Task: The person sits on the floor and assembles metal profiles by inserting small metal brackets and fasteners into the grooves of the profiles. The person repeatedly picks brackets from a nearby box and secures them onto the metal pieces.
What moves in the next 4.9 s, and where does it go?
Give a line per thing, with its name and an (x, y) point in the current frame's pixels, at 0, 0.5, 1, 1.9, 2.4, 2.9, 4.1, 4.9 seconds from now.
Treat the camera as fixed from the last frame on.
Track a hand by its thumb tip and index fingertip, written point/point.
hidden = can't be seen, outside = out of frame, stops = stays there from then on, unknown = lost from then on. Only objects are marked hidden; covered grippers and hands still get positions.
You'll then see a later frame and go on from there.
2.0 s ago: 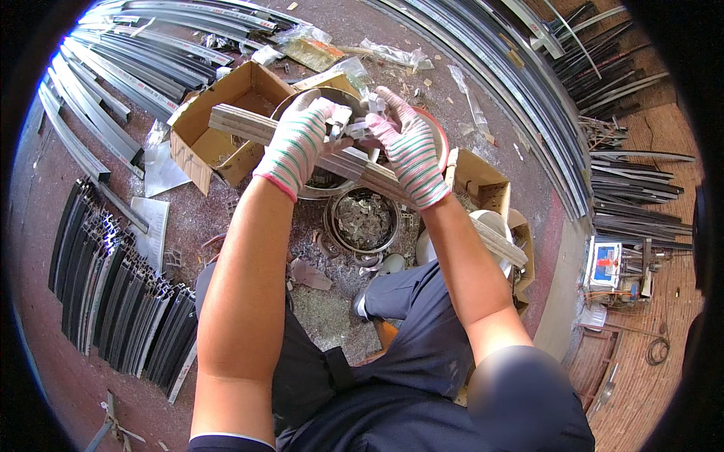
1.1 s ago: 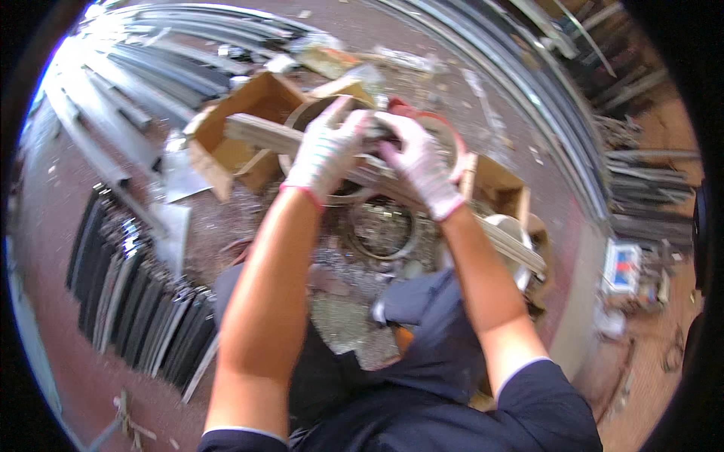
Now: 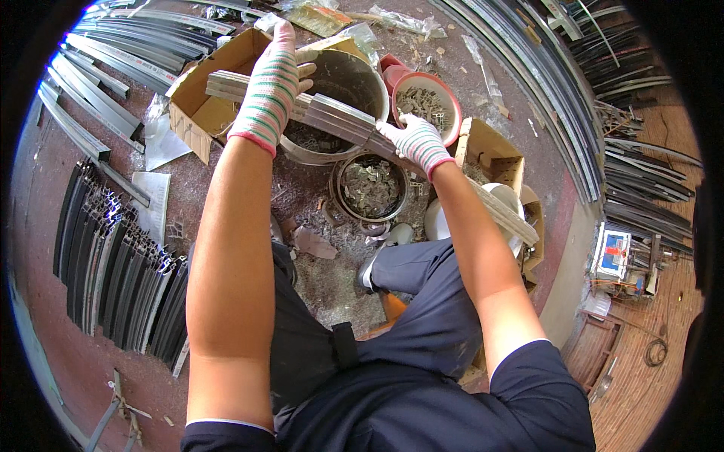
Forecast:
first bunch of small metal brackets: (353, 123) (348, 121) (321, 113) (316, 110) stops
left hand: (280, 24)/(309, 46) (281, 31)/(290, 47) (270, 41)/(276, 53) (272, 47)/(276, 47) (285, 36)/(281, 32) (238, 42)/(244, 38) (159, 126)/(151, 117) (184, 134)/(172, 112)
right hand: (381, 127)/(404, 121) (382, 138)/(388, 131) (362, 134)/(360, 116) (324, 164)/(318, 157) (499, 159)/(496, 148) (470, 343)/(466, 342) (393, 380)/(402, 386) (391, 380)/(402, 383)

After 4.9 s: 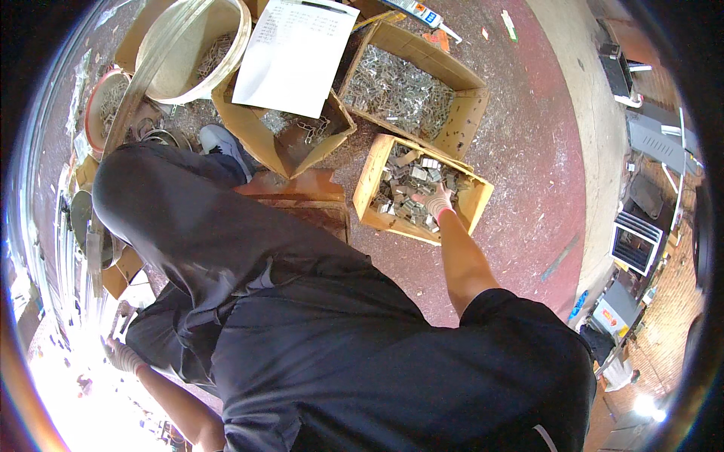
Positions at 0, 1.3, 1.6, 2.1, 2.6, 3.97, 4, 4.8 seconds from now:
second bunch of small metal brackets: hidden hidden hidden (438, 195) (437, 144) (69, 293) (70, 293) (69, 303)
left hand: (104, 338)/(102, 336) (105, 335)/(102, 330) (106, 333)/(102, 328) (100, 322)/(96, 317) (91, 278)/(87, 267) (70, 295)/(63, 280) (71, 294)/(64, 280) (74, 315)/(69, 306)
right hand: (408, 199)/(435, 183) (395, 188)/(431, 190) (414, 196)/(430, 187) (433, 187)/(438, 183) (453, 140)/(451, 132) (78, 305)/(65, 305) (78, 306)/(65, 306) (46, 299)/(47, 285)

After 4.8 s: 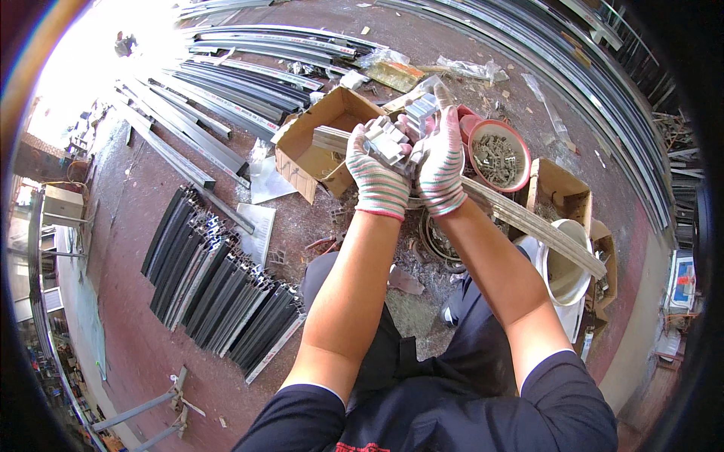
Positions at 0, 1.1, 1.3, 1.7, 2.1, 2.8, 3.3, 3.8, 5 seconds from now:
second bunch of small metal brackets: (400, 133) (352, 126) (351, 125) (357, 126) (373, 129) (383, 130) (385, 133) (392, 125) (453, 132)
left hand: (360, 123)/(379, 120) (323, 111)/(339, 101) (323, 110)/(338, 100) (327, 110)/(347, 102) (345, 111)/(365, 105) (354, 122)/(363, 107) (357, 125)/(370, 101) (374, 127)/(374, 104) (352, 107)/(368, 102)
right hand: (457, 109)/(431, 92) (452, 166)/(455, 171) (458, 170)/(458, 167) (456, 179)/(454, 173) (423, 151)/(420, 141) (404, 162)/(417, 130) (409, 162)/(409, 130) (424, 148)/(434, 118) (454, 145)/(460, 124)

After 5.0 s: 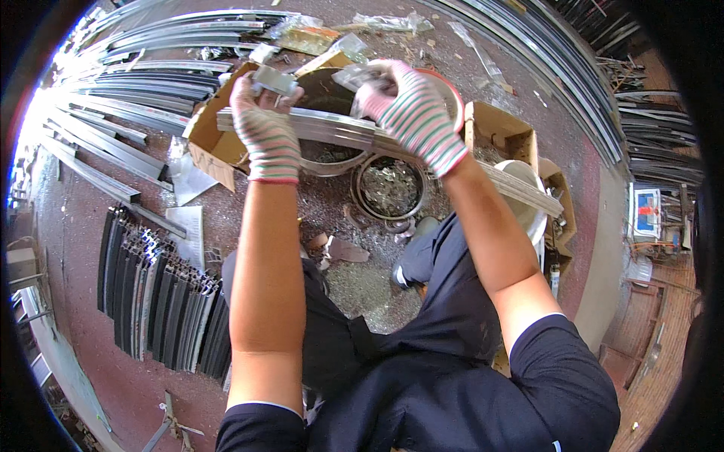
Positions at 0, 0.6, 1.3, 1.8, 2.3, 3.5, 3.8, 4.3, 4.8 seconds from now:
second bunch of small metal brackets: (358, 81) (384, 139) (359, 134) stops
third bunch of small metal brackets: hidden hidden hidden hidden hidden hidden (448, 374) (467, 374) (573, 250)
left hand: (240, 80)/(259, 70) (217, 88)/(238, 77) (151, 133)/(166, 112) (168, 96)/(185, 98) (190, 81)/(216, 77) (252, 115)/(265, 120) (261, 111)/(273, 120) (310, 132)/(323, 136) (438, 191)/(443, 171)
right hand: (364, 96)/(370, 72) (391, 137)/(399, 137) (378, 135)/(379, 129) (404, 100)/(404, 93) (519, 316)/(519, 316) (441, 377)/(456, 366) (446, 377)/(458, 371) (467, 372)/(477, 367) (585, 250)/(582, 235)

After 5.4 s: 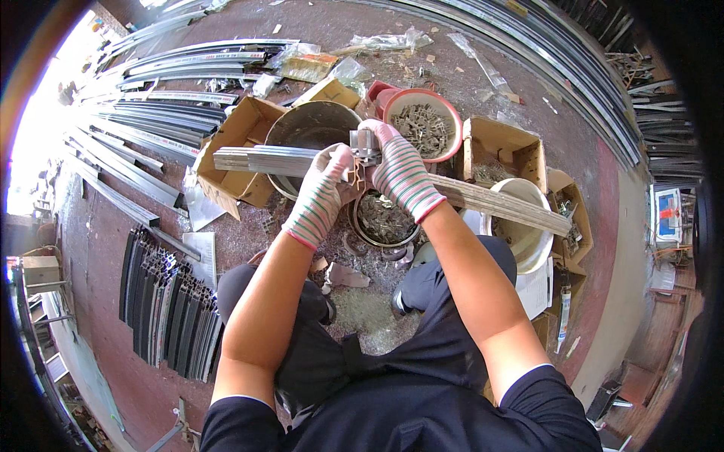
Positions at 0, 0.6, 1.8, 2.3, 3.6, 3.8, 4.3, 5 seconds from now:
third bunch of small metal brackets: (362, 149) (324, 130) (314, 144) (361, 144) (395, 163) (404, 167) (408, 172) (405, 177)
left hand: (341, 149)/(349, 146) (313, 151)/(307, 141) (334, 156)/(295, 132) (365, 155)/(327, 131) (400, 169)/(370, 145) (399, 171)/(377, 150) (397, 175)/(384, 162) (385, 182)/(377, 165)
right hand: (357, 160)/(361, 128) (342, 144)/(340, 122) (345, 137)/(334, 147) (380, 150)/(379, 143) (414, 170)/(416, 169) (420, 174)/(418, 171) (424, 173)/(419, 169) (420, 186)/(431, 190)

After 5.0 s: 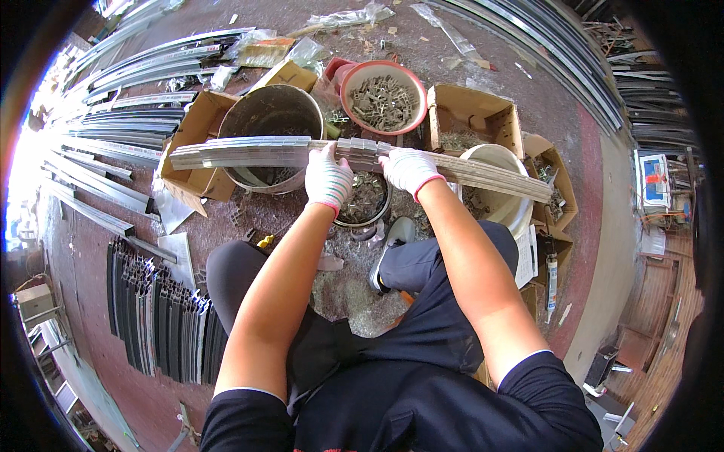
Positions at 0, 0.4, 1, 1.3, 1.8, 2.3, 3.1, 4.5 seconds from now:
third bunch of small metal brackets: (362, 153) (358, 153) (345, 152) (347, 153) (343, 153) hidden hidden hidden
left hand: (343, 160)/(334, 144) (344, 175)/(331, 155) (361, 225)/(356, 220) (365, 227)/(359, 214) (361, 189)/(351, 198) (287, 168)/(287, 157) (137, 206)/(124, 189) (496, 303)/(511, 283)
right hand: (380, 160)/(394, 164) (377, 159)/(389, 154) (367, 156)/(368, 152) (370, 160)/(366, 153) (510, 183)/(498, 166) (456, 381)/(456, 380) (426, 378)/(444, 368) (503, 386)/(498, 371)

